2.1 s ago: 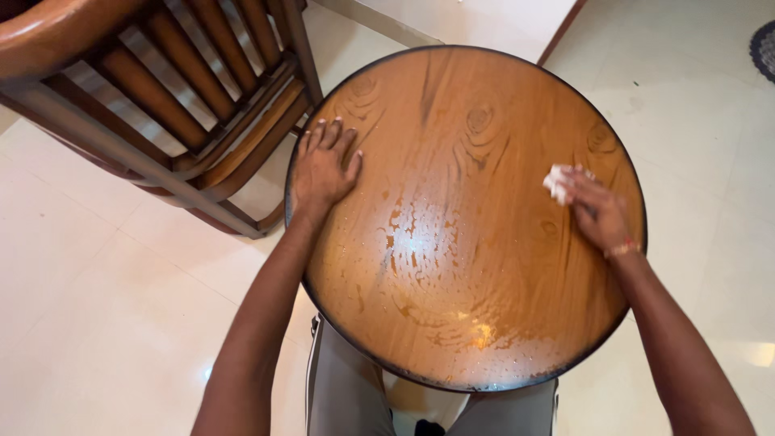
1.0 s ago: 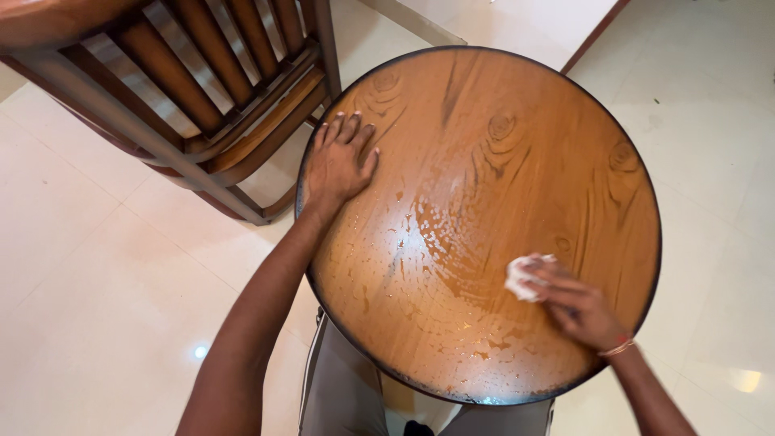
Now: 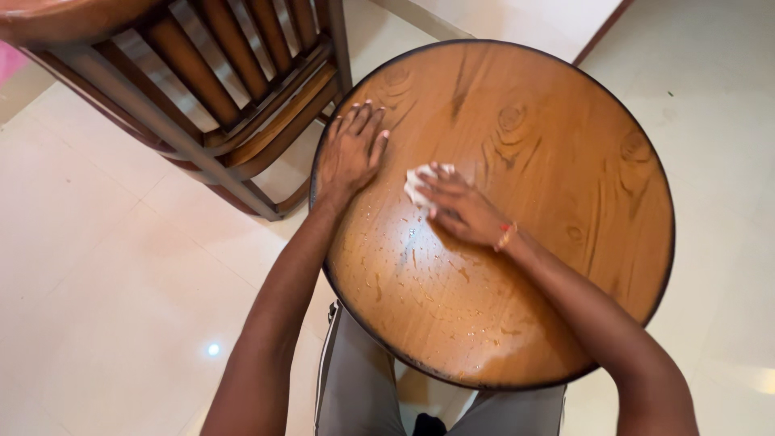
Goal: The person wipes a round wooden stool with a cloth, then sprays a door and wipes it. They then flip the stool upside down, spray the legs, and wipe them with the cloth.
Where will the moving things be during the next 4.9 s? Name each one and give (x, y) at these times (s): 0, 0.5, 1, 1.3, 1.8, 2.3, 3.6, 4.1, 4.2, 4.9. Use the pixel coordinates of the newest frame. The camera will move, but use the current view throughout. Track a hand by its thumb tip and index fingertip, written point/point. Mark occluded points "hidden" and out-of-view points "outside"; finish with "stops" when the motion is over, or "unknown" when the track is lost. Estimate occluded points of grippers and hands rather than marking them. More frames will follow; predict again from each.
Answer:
white patterned cloth: (427, 187) (483, 241) (566, 232) (478, 115) (419, 268) (481, 159) (402, 201) (499, 313) (527, 291) (554, 116)
left hand: (384, 134)/(378, 108) (421, 166)/(426, 132) (577, 252)/(591, 232) (485, 119)/(483, 104) (417, 295)/(438, 273) (484, 170)/(498, 148) (408, 221)/(416, 190) (491, 334)/(519, 309) (521, 312)/(548, 287) (558, 120)/(566, 95)
right hand: (430, 212)/(414, 184) (576, 276)/(581, 248) (577, 274)/(598, 251) (585, 279)/(600, 263) (566, 283)/(595, 268) (575, 284)/(596, 270) (589, 286)/(605, 278) (592, 284)/(605, 278) (597, 283)/(606, 279) (610, 284)/(612, 280)

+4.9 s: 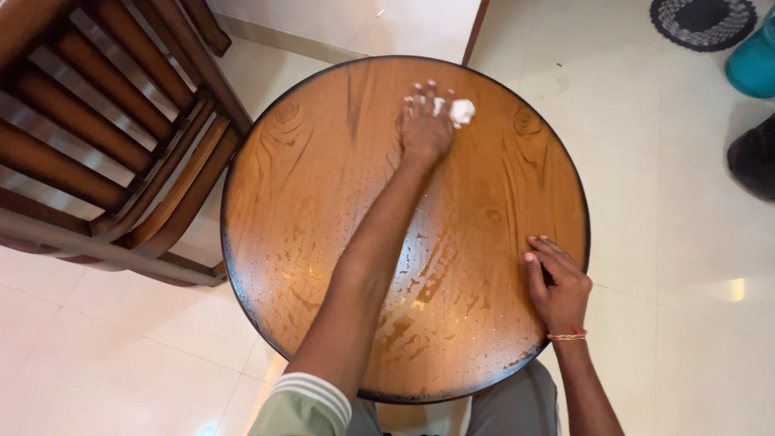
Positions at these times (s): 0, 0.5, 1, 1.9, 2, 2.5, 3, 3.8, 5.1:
white patterned cloth: (444, 110) (306, 101) (257, 189) (454, 338) (472, 321) (374, 187) (378, 308) (462, 177) (398, 308)
left hand: (449, 113)/(449, 88) (320, 106)/(309, 82) (267, 201)/(266, 175) (459, 368)/(475, 332) (474, 349)/(489, 315) (388, 198)/(386, 170) (389, 341)/(394, 301) (469, 190)/(475, 165) (403, 335)/(411, 301)

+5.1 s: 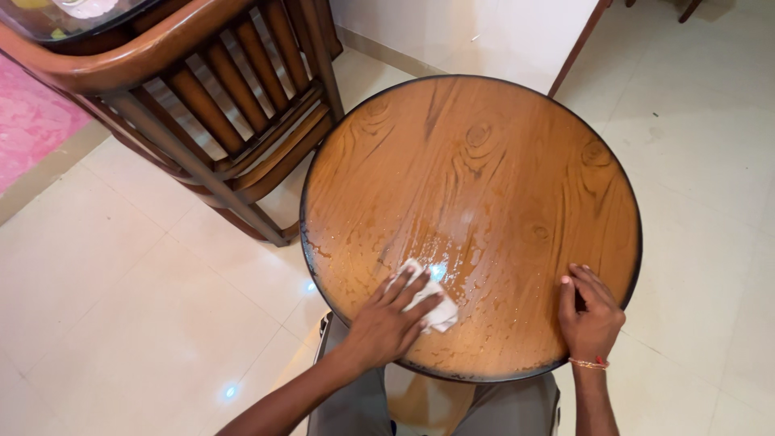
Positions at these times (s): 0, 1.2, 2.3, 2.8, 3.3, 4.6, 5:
white patterned cloth: (426, 297) (524, 202) (372, 208) (493, 209) (506, 306) (376, 334) (346, 298)
left hand: (424, 322)/(439, 294) (524, 223)/(539, 204) (377, 226)/(389, 204) (495, 231)/(510, 209) (501, 334)/(524, 313) (369, 359)/(394, 340) (340, 321)/(362, 302)
right hand: (569, 276)/(572, 273) (584, 278)/(575, 282) stops

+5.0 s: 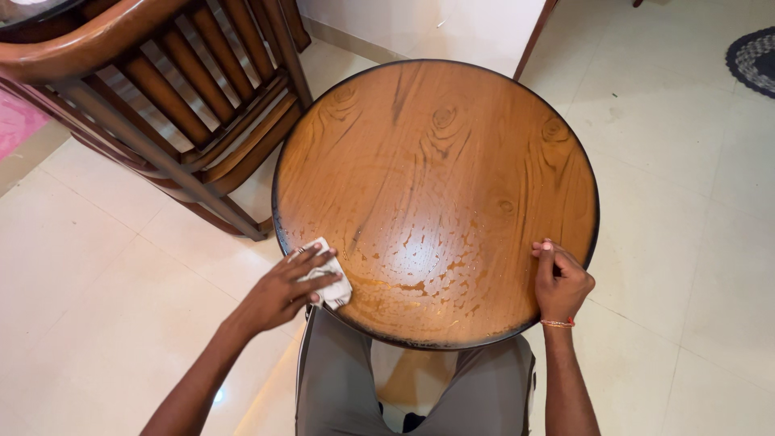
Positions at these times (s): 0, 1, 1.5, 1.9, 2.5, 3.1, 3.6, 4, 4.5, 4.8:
white patterned cloth: (323, 274) (380, 240) (395, 269) (350, 244) outside hidden outside outside outside outside
left hand: (319, 295)/(339, 276) (382, 261)/(393, 241) (369, 246)/(400, 254) (318, 250)/(348, 217) unknown
right hand: (548, 242)/(542, 246) (538, 242)/(535, 246) (551, 243)/(542, 240) (692, 239)/(630, 233) unknown

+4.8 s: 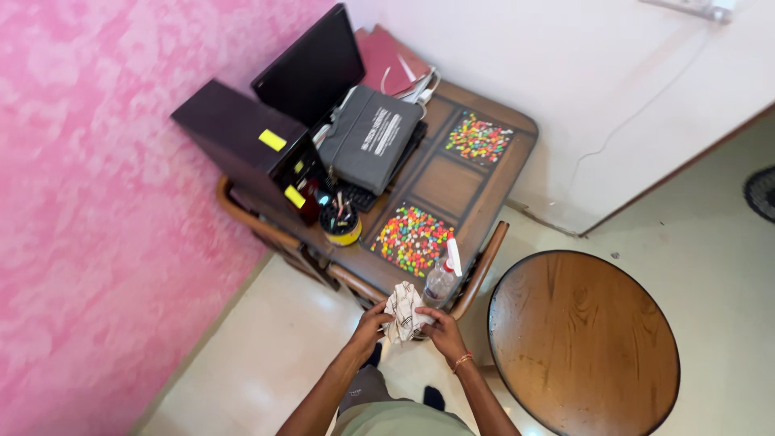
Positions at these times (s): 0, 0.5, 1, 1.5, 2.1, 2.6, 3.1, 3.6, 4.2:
white patterned cloth: (406, 311) (405, 294) (408, 298) (403, 282) stops
left hand: (391, 317)/(397, 300) (395, 289)/(406, 283) (387, 291)/(395, 278) (396, 310)/(404, 297) (415, 370)/(423, 352) (424, 406)/(433, 386) (454, 424)/(464, 404) (486, 418)/(475, 382) (444, 316)/(428, 283)
right hand: (420, 326)/(414, 311) (402, 305)/(403, 288) (420, 328)/(426, 312) (475, 358)/(478, 342) (526, 408)/(524, 390) outside outside outside/(590, 419) (474, 312)/(480, 283)

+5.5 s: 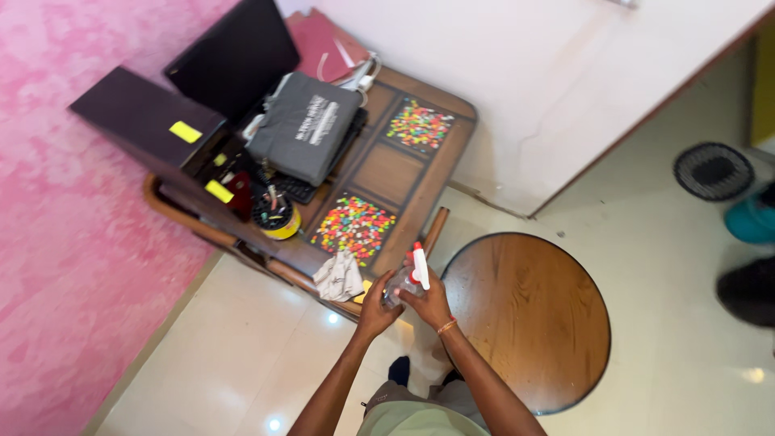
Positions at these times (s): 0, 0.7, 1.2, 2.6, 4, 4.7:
clear spray bottle with red and white nozzle: (406, 279) (531, 414) outside outside outside outside
left hand: (402, 308)/(392, 271) (509, 433)/(516, 388) outside outside/(755, 414) outside outside
right hand: (395, 292)/(410, 255) (540, 406)/(550, 379) outside outside outside outside

